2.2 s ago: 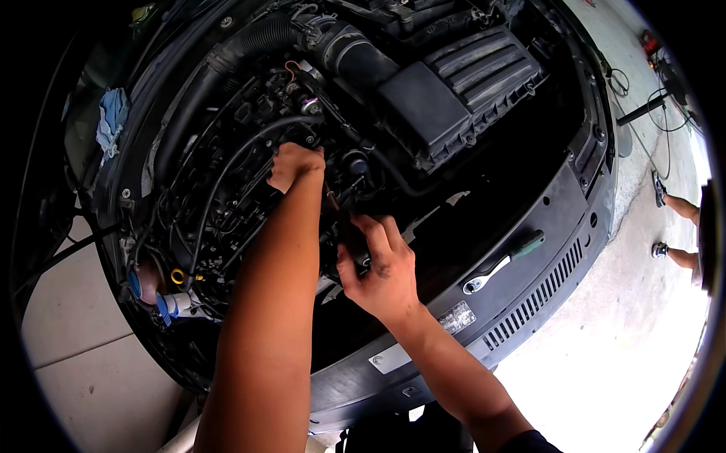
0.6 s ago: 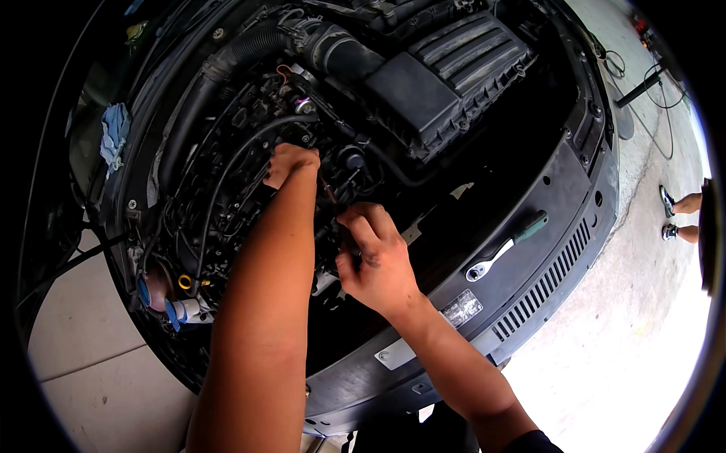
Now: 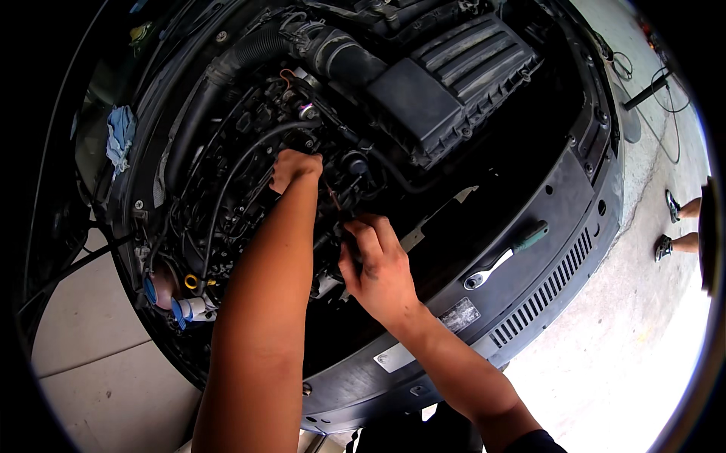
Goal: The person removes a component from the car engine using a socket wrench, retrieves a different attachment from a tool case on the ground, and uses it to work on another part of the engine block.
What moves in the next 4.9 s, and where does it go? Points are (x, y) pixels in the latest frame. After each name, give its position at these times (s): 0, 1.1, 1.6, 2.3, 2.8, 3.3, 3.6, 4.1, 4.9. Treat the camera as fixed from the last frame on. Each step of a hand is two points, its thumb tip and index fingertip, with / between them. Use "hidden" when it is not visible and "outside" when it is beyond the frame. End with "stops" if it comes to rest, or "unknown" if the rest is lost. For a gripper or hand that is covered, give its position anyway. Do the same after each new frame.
right hand: (347, 247)/(351, 226) (349, 244)/(353, 222) (351, 254)/(347, 230) (350, 244)/(366, 222) (351, 248)/(367, 225) (362, 252)/(374, 220) (362, 244)/(378, 214) (358, 244)/(373, 211) (365, 245)/(373, 229)

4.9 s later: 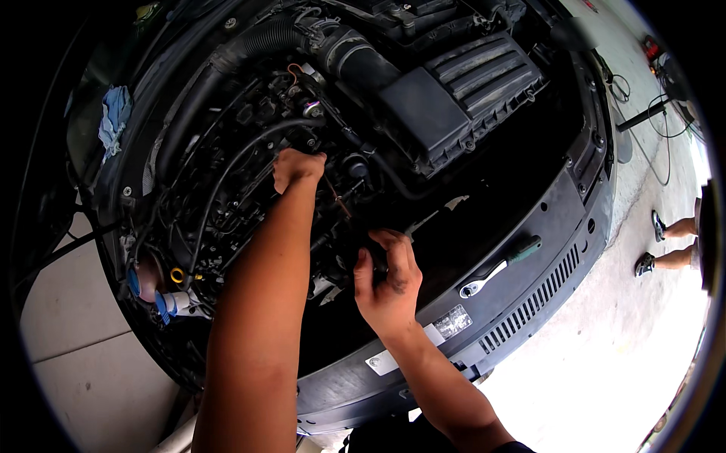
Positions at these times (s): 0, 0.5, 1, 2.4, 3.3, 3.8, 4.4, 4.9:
black-handled socket driver: (352, 221) (379, 237) (286, 372) (249, 309) (248, 311) (251, 311) (228, 322) (225, 324)
chrome socket bit attachment: hidden (337, 183) (221, 316) (230, 283) (231, 283) (233, 284) (213, 298) (213, 303)
left hand: (321, 156)/(301, 165) (306, 152)/(297, 163) (208, 307)/(220, 294) (234, 250)/(240, 249) (238, 244)/(241, 246) stops
right hand: (365, 250)/(375, 235) (398, 269)/(406, 254) (323, 405)/(323, 379) (246, 345)/(224, 326) (229, 341)/(229, 329) (228, 341)/(232, 332) (232, 339)/(238, 329) (230, 341)/(233, 326)

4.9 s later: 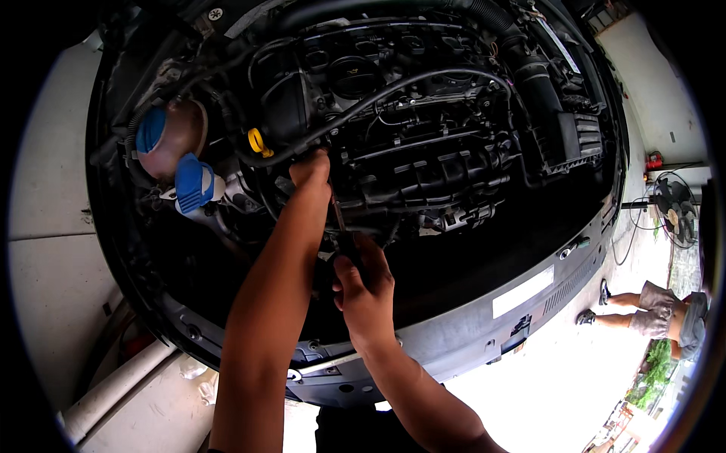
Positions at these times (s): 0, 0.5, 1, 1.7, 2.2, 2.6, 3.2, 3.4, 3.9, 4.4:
black-handled socket driver: (343, 231) (342, 232) (346, 230) (343, 231) (382, 276) (442, 282) (442, 284) (443, 287) outside outside
chrome socket bit attachment: (335, 195) (335, 196) (338, 191) (333, 190) (351, 166) (430, 169) (451, 191) (456, 189) outside hidden
left hand: (323, 145)/(318, 154) (316, 144)/(309, 154) (318, 144)/(312, 152) (320, 144)/(308, 153) (322, 146)/(315, 155) (321, 142)/(315, 154) (315, 145)/(312, 155) (318, 146)/(312, 152) outside/(292, 450) outside
right hand: (344, 258)/(353, 237) (342, 264)/(349, 238) (342, 265)/(354, 225) (342, 260)/(338, 251) (382, 312)/(394, 275) (430, 310)/(456, 284) (422, 309)/(457, 291) (419, 309)/(451, 291) (401, 450)/(395, 438) outside

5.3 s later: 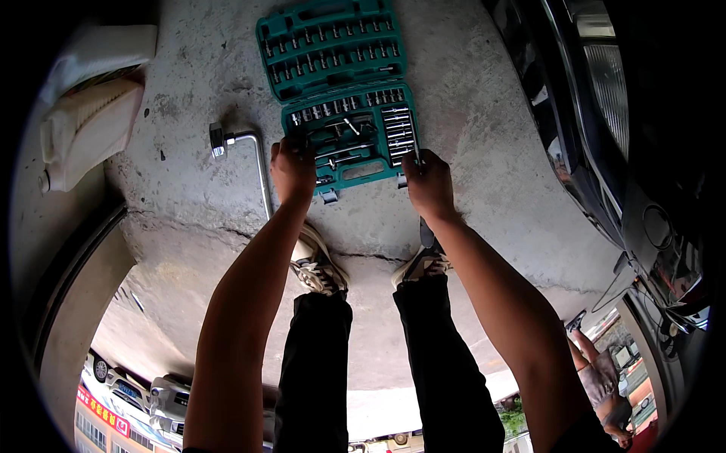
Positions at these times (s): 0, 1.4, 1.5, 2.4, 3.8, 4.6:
black-handled socket driver: (422, 187) (387, 157) (386, 154) (413, 414) hidden hidden
left hand: (308, 147)/(300, 143) (334, 135)/(326, 125) (331, 134)/(326, 126) (397, 429)/(401, 422) unknown
right hand: (408, 153)/(410, 166) (367, 135)/(375, 145) (366, 132)/(374, 139) (394, 434)/(394, 417) unknown

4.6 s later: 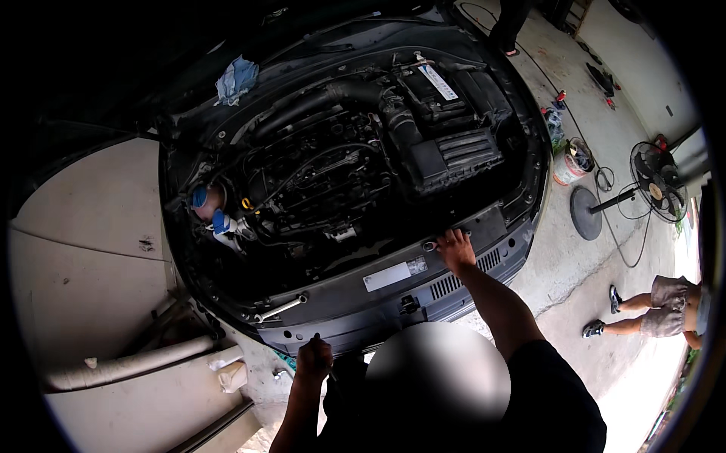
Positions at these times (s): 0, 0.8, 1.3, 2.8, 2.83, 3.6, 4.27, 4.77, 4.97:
black-handled socket driver: (323, 360) (310, 315) (296, 326) (320, 240) (320, 240) (312, 239) (313, 249) (315, 239) (308, 240)
green-handled ratchet wrench: (446, 241) (314, 385) (294, 380) (322, 250) (324, 249) (310, 240) (297, 261) (295, 266) (320, 256)
left hand: (314, 335)/(311, 337) (287, 262)/(282, 265) (272, 276)/(270, 278) (320, 230)/(324, 226) (319, 230)/(324, 226) (307, 232)/(316, 232) (304, 257)/(316, 274) (304, 234)/(315, 237) (308, 223)/(315, 228)
right hand: (440, 247)/(440, 237) (336, 366)/(327, 374) (310, 372)/(318, 377) (318, 254)/(315, 233) (318, 254)/(317, 233) (310, 245)/(312, 230) (307, 247)/(304, 250) (309, 236)/(312, 237) (312, 247)/(315, 241)

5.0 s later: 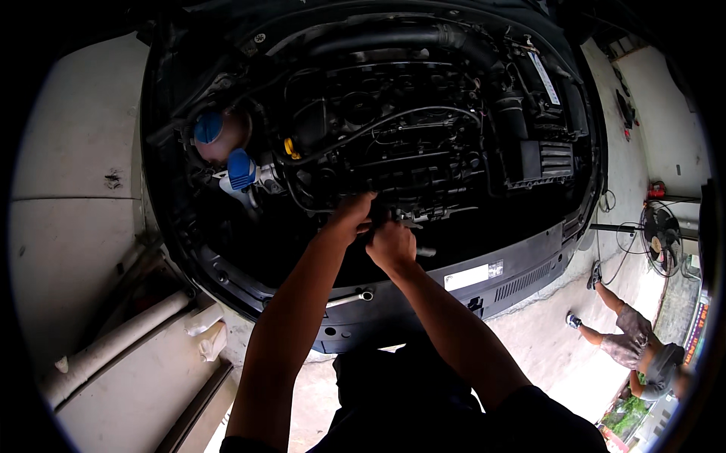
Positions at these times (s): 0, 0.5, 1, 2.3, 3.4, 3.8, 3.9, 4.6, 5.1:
green-handled ratchet wrench: (408, 248) (411, 236) (413, 253) (478, 279) stops
left hand: (380, 191)/(384, 199) (379, 193)/(387, 200) (380, 187)/(389, 198) (387, 188)/(384, 197) (383, 196)/(387, 201) (386, 197)/(389, 204) (382, 197)/(386, 203) (376, 168)/(368, 162) (376, 156)/(367, 158)
right hand: (386, 228)/(390, 220) (388, 227)/(392, 205) (386, 233)/(385, 219) (382, 209)/(382, 215) (385, 220)/(386, 218) (387, 214)/(391, 210) (384, 216)/(383, 215) (384, 217)/(380, 217) (385, 214)/(375, 215)

